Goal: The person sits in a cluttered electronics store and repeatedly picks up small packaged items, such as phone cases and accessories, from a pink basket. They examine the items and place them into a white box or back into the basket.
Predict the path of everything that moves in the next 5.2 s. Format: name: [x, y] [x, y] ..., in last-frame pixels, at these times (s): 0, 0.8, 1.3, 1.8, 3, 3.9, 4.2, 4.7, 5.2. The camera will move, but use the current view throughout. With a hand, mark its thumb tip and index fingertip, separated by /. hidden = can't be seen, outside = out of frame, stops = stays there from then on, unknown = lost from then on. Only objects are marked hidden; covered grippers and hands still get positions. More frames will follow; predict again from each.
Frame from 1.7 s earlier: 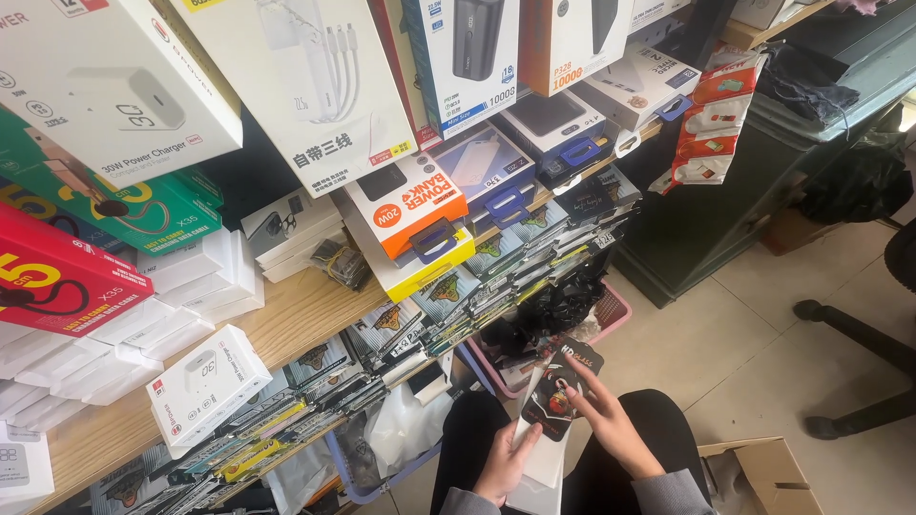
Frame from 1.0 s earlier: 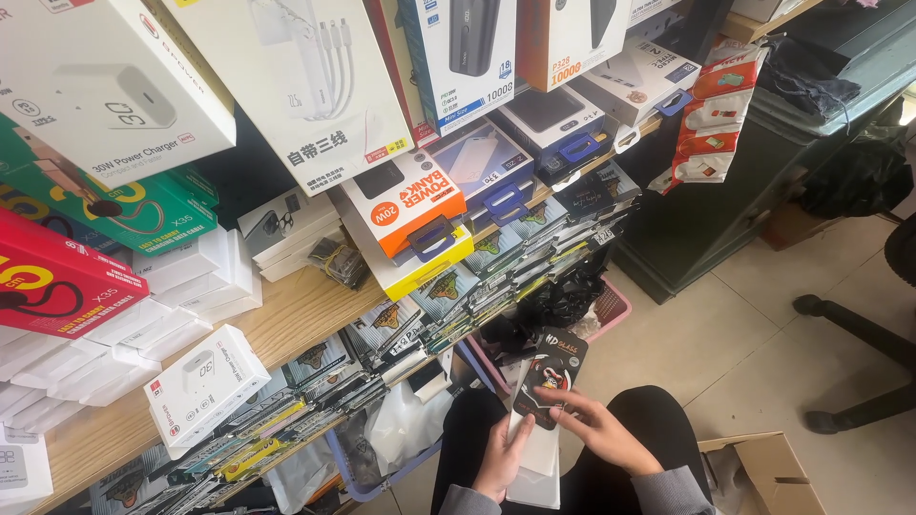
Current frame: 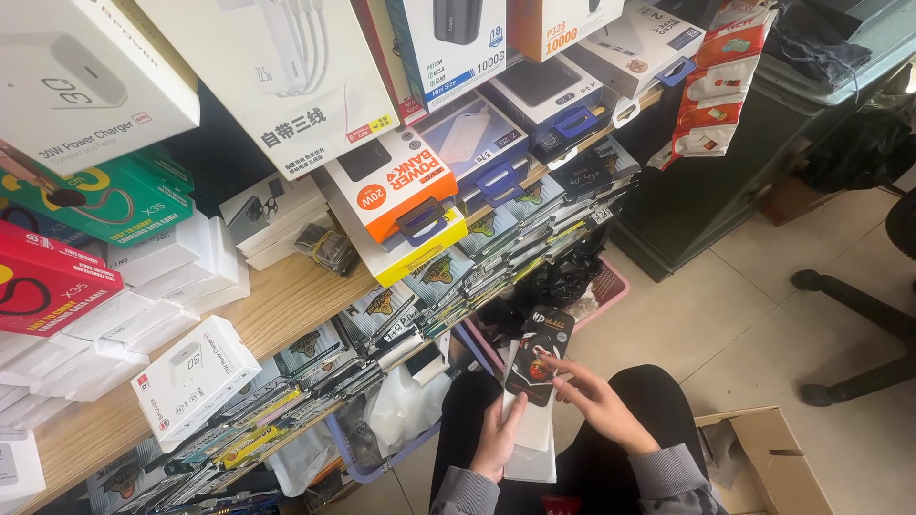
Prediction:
black HD Glass screen protector: [540, 355] [557, 360] [562, 363] [567, 364] [549, 353] [564, 365] [565, 362] [571, 368] [560, 359]
white translucent sleeve: [531, 419] [539, 427] [543, 423] [546, 426] [539, 417] [545, 428] [546, 427] [548, 430] [542, 422]
left hand: [523, 395]/[534, 391] [535, 402]/[542, 402] [546, 397]/[547, 419] [549, 395]/[549, 418] [535, 389]/[541, 406] [547, 397]/[549, 416] [544, 399]/[547, 416] [549, 400]/[550, 421] [543, 393]/[546, 412]
right hand: [556, 382]/[541, 360] [548, 407]/[527, 388] [551, 393]/[544, 347] [561, 370]/[556, 338] [554, 382]/[544, 349] [555, 384]/[549, 342] [545, 411]/[523, 389] [567, 364]/[573, 323] [555, 383]/[543, 358]

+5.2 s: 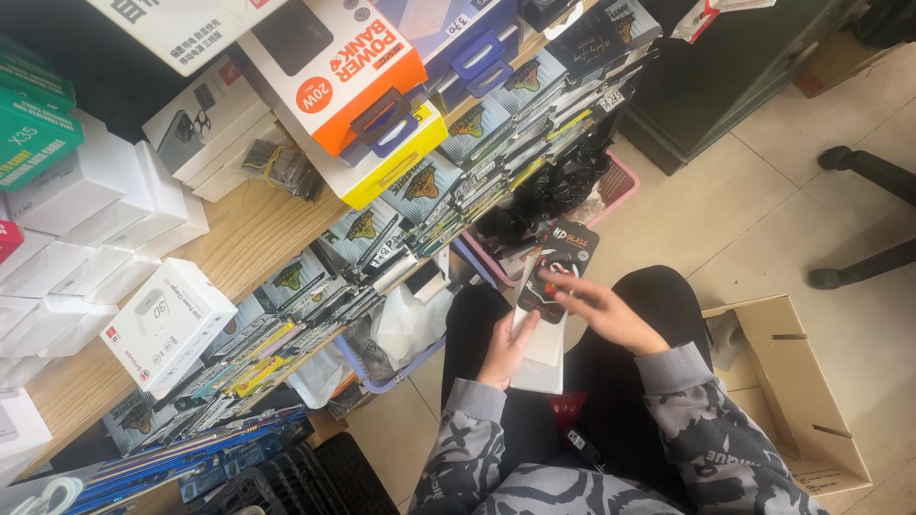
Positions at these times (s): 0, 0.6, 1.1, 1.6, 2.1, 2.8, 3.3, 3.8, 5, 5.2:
black HD Glass screen protector: [558, 270] [544, 264] [561, 272] [568, 271] [563, 287] [578, 261] [564, 275] [561, 279] hidden hidden
white translucent sleeve: [541, 335] [534, 330] [543, 336] [549, 336] [552, 351] [543, 349] [542, 352] [542, 353] [662, 263] [749, 292]
stack of white sleeved screen protectors: [538, 370] [535, 366] [539, 373] [543, 373] [522, 337] [516, 321] [516, 320] [516, 320] [535, 334] [542, 336]
left hand: [541, 306]/[544, 325] [530, 304]/[538, 318] [542, 308]/[545, 325] [541, 309]/[549, 323] [528, 306]/[541, 314] [531, 309]/[541, 317] [533, 310]/[543, 318] [533, 312]/[543, 320] [521, 307]/[543, 309] [530, 308]/[551, 313]
right hand: [554, 296]/[540, 271] [544, 310]/[526, 287] [590, 262]/[603, 223] [572, 270]/[571, 268] [564, 277]/[560, 270] [589, 261]/[584, 261] [569, 282]/[564, 288] [563, 288]/[568, 243] [714, 276]/[715, 258] [782, 318]/[786, 305]

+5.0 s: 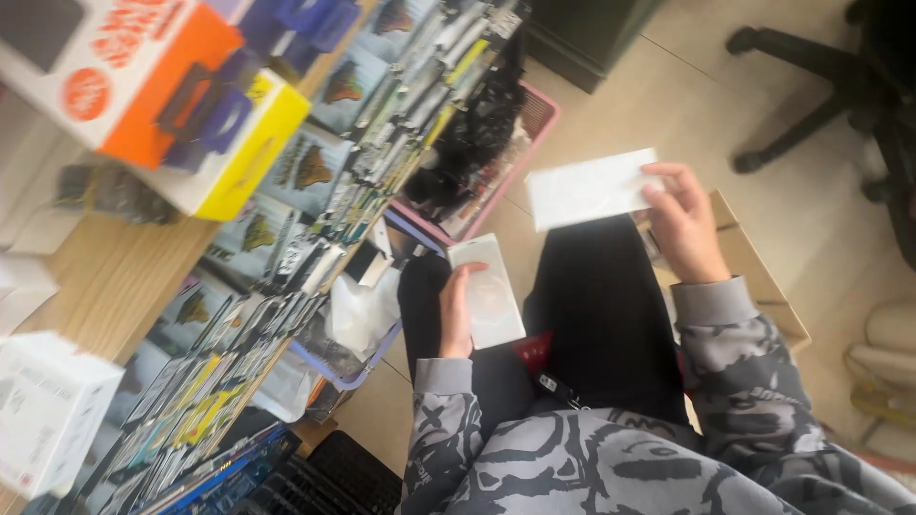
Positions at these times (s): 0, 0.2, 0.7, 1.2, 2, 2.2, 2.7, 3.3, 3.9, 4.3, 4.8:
white translucent sleeve: [593, 189] [682, 196] [684, 316] [669, 310] hidden hidden hidden hidden hidden hidden hidden
white translucent sleeve: [487, 290] [494, 292] [502, 288] [498, 288] [484, 293] [487, 291] [488, 279] [496, 287] [494, 296] [496, 297] [507, 291]
stack of white sleeved screen protectors: [485, 293] [492, 293] [501, 289] [496, 290] [479, 300] [481, 297] [488, 310] [492, 320] [491, 326] [492, 329] [494, 337]
left hand: [464, 270]/[487, 266] [473, 268]/[497, 268] [481, 264]/[505, 263] [477, 267]/[502, 264] [476, 283]/[489, 274] [482, 278]/[487, 271] [480, 275]/[487, 266] [492, 282]/[499, 273] [489, 280]/[499, 278] [489, 279]/[499, 279] [500, 287]/[508, 282]
right hand: [645, 190]/[643, 171] [716, 215]/[717, 201] [698, 316]/[702, 310] [667, 324]/[680, 313] [492, 256]/[482, 234] [491, 263]/[484, 237] [501, 232]/[495, 232] [508, 231]/[506, 244] [501, 239]/[502, 252] [498, 240]/[499, 254] [514, 216]/[513, 230]

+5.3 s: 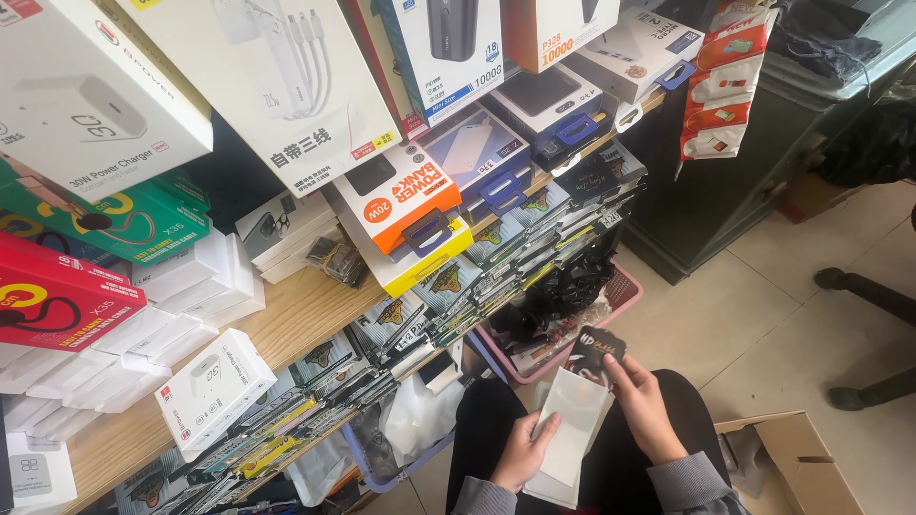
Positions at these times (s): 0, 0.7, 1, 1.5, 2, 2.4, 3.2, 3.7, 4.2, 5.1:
black HD Glass screen protector: [593, 359] [579, 375] [575, 373] [566, 367] [574, 375] [575, 376] [578, 374] [579, 380] [569, 370] [569, 370]
white translucent sleeve: [568, 426] [558, 438] [554, 441] [550, 438] [552, 441] [552, 442] [554, 443] [556, 445] [550, 440] [549, 439]
left hand: [558, 415]/[570, 415] [553, 412]/[561, 415] [548, 410]/[555, 409] [541, 405]/[552, 405] [545, 409]/[553, 408] [548, 411]/[557, 410] [547, 410]/[555, 407] [550, 412]/[558, 411] [542, 407]/[551, 406] [542, 408]/[550, 403]
right hand: [609, 359]/[597, 359] [606, 360]/[596, 367] [594, 369]/[608, 327] [563, 409]/[540, 394] [578, 381]/[569, 346] [570, 394]/[551, 373] [560, 422]/[538, 405] [587, 372]/[595, 329] [566, 404]/[545, 385] [574, 386]/[564, 352]

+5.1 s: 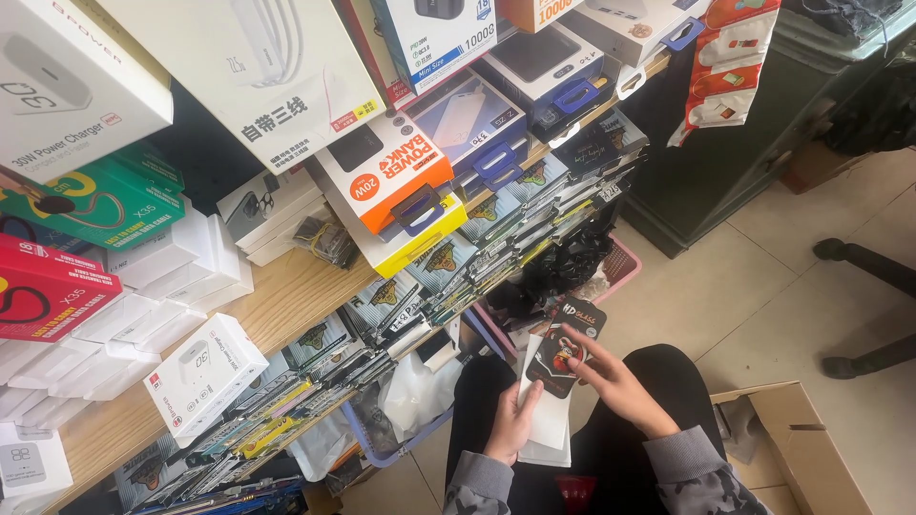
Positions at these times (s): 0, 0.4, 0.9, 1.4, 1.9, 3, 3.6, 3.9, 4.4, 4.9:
black HD Glass screen protector: [565, 346] [557, 343] [544, 334] [573, 352] [569, 347] [574, 353] [546, 336] [557, 342] [568, 345] [576, 355]
right hand: [570, 362]/[561, 329] [570, 362]/[560, 328] [560, 388]/[541, 384] [586, 346]/[591, 305] [561, 385]/[538, 370] [585, 346]/[587, 307] [558, 395]/[536, 387] [576, 356]/[568, 326] [559, 392]/[536, 372] [590, 343]/[601, 302]

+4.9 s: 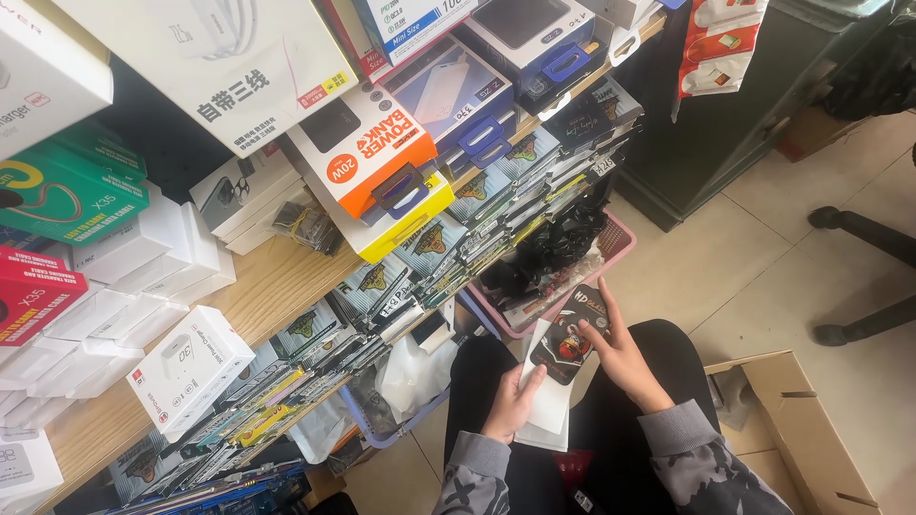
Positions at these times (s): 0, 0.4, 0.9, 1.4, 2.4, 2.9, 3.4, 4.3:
black HD Glass screen protector: [571, 333] [566, 326] [553, 319] [568, 320] [592, 296] [564, 321] [573, 327] [554, 340]
stack of white sleeved screen protectors: [541, 433] [540, 428] [539, 423] [543, 423] [525, 364] [523, 364] [527, 359] [520, 364]
right hand: [584, 321]/[595, 279] [552, 376]/[529, 356] [581, 325]/[600, 283] [568, 327]/[568, 324] [599, 312]/[596, 302] [568, 330]/[564, 331] [575, 335]/[587, 287] [567, 348]/[561, 328]

